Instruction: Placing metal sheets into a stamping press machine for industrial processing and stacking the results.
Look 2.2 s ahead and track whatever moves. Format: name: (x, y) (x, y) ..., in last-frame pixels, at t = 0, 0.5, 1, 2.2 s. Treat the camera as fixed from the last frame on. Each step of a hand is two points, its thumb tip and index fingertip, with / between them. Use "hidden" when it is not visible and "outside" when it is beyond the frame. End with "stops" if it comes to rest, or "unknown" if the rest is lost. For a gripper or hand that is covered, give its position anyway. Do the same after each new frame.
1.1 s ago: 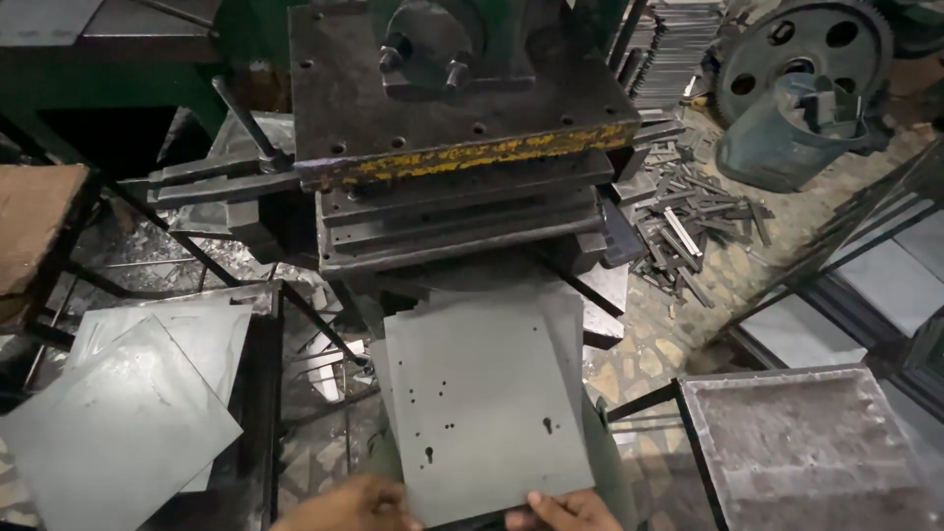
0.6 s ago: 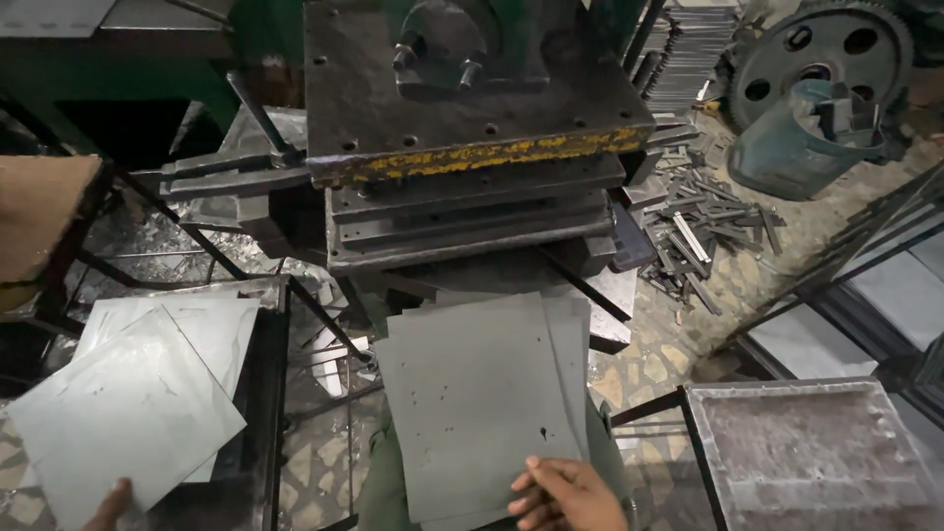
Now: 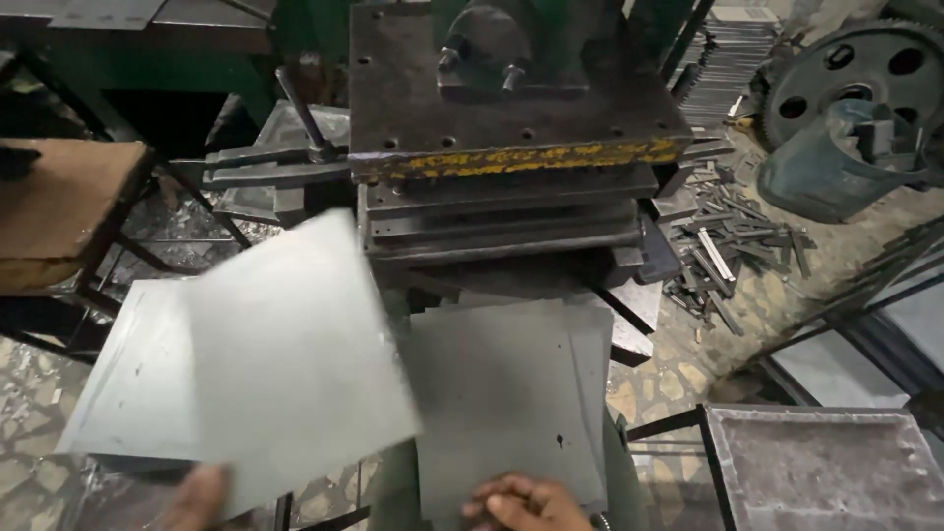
plain gray metal sheet: (295, 361) (485, 249) (484, 224) (506, 228)
left hand: (259, 514)/(245, 470) (407, 276)/(407, 275) (411, 243)/(406, 246) (432, 241)/(427, 250)
right hand: (497, 500)/(479, 496) (519, 285)/(506, 294) (508, 239)/(514, 246) (530, 238)/(533, 243)

